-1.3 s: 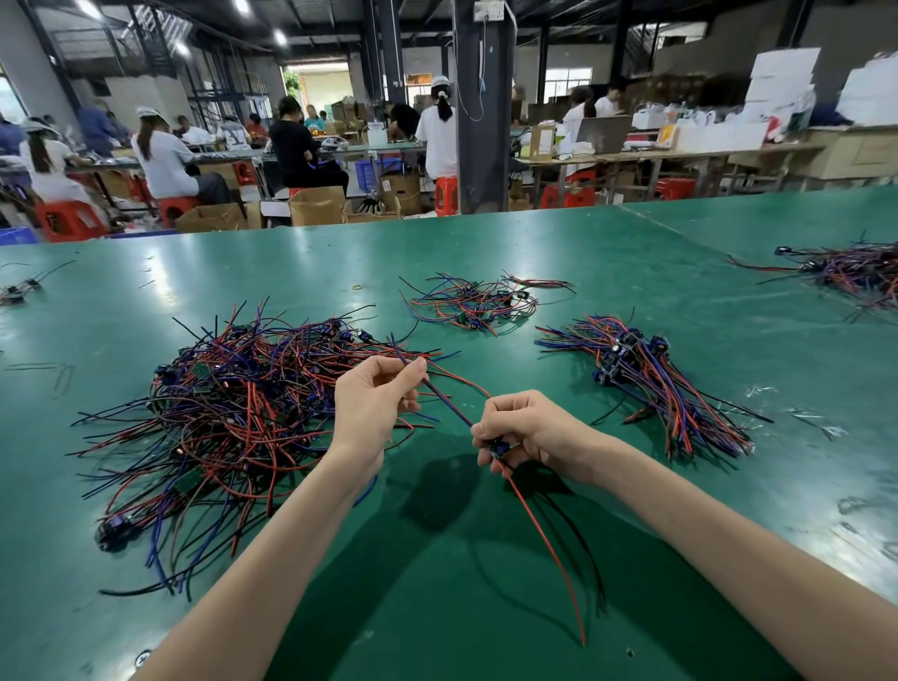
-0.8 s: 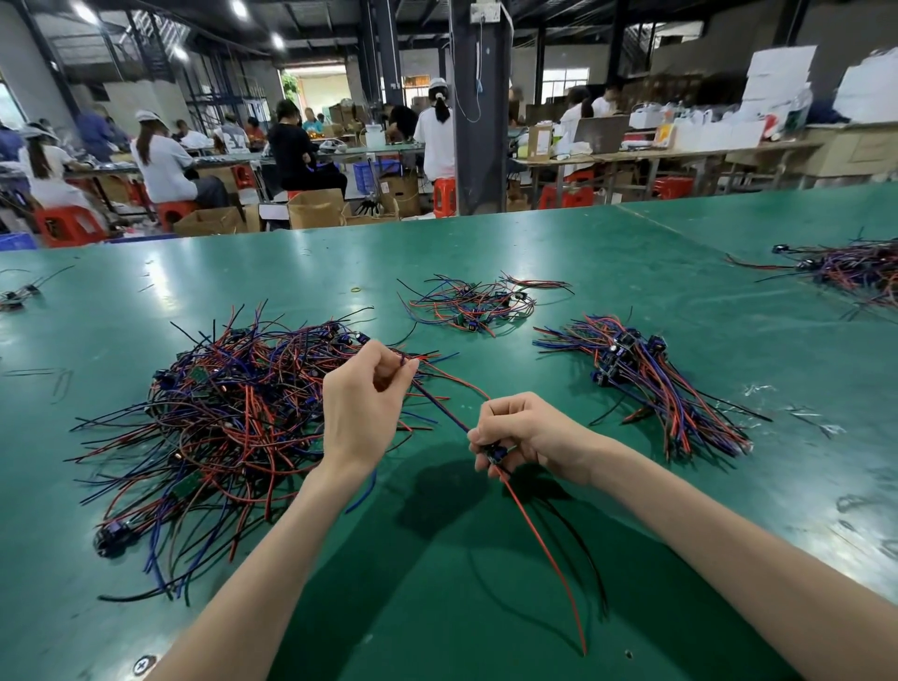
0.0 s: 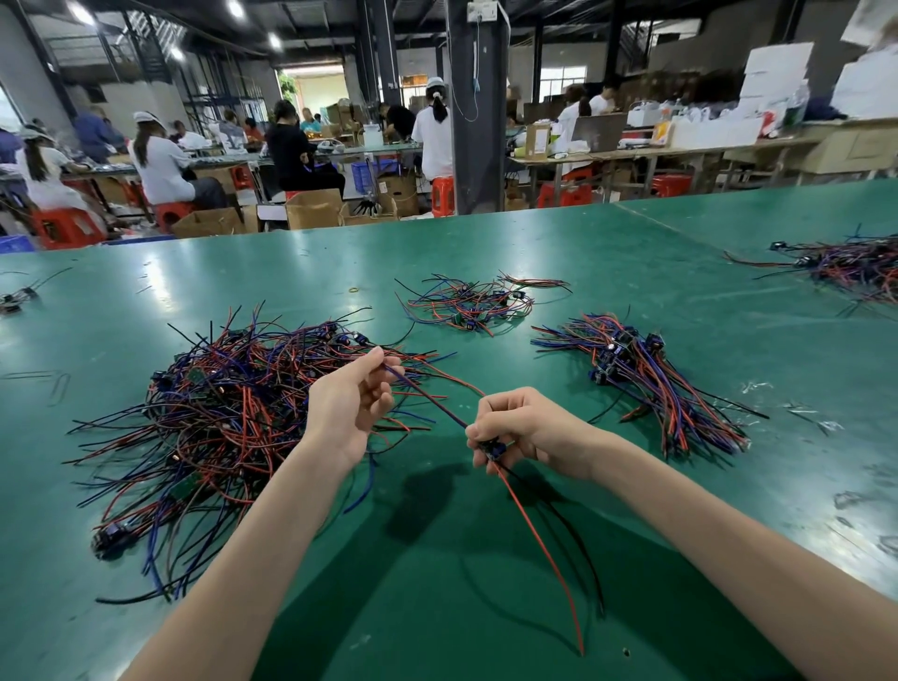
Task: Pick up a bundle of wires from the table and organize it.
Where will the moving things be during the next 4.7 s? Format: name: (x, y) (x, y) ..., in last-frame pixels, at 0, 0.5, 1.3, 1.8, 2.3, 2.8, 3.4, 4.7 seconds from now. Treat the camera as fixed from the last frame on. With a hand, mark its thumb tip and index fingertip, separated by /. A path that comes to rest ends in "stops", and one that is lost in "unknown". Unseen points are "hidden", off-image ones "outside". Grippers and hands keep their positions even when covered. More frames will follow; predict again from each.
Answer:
black connector with red, blue and black wires: (494, 449) (495, 449) (487, 426) (460, 402) (463, 390) (447, 378) (439, 363) (400, 351)
left hand: (382, 350)/(398, 362) (380, 350)/(395, 363) (419, 357)/(430, 372) (452, 388)/(457, 395) (453, 376)/(460, 392) (449, 381)/(458, 381) (438, 363)/(449, 363) (399, 348)/(410, 348)
right hand: (464, 438)/(487, 439) (466, 437)/(487, 441) (463, 407)/(469, 417) (467, 409)/(469, 389) (458, 416)/(448, 427) (461, 401)/(458, 431) (465, 411)/(457, 434) (486, 422)/(475, 423)

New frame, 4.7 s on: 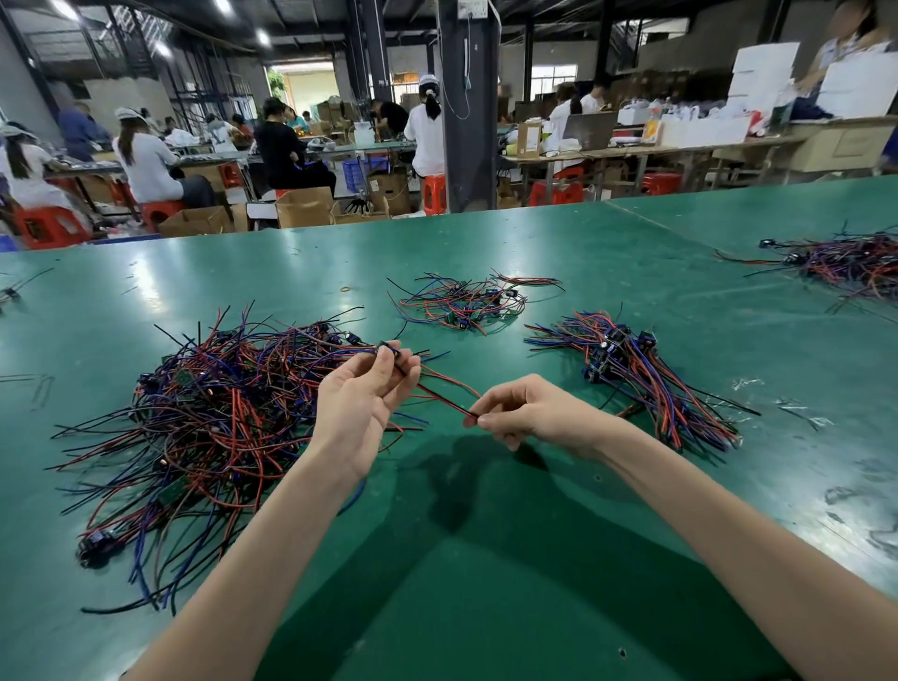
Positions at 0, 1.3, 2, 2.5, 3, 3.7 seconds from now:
black connector with red, blue and black wires: (391, 352) (398, 356) (402, 353) (402, 366) (453, 384) (624, 329)
left hand: (390, 349)/(402, 350) (397, 354)/(406, 354) (400, 351)/(413, 350) (396, 356)/(409, 358) (452, 378)/(465, 380) (468, 404)/(491, 404)
right hand: (479, 423)/(468, 424) (495, 425)/(489, 435) (497, 422)/(493, 436) (489, 441)/(482, 457) (453, 426)/(467, 437) (638, 361)/(639, 366)

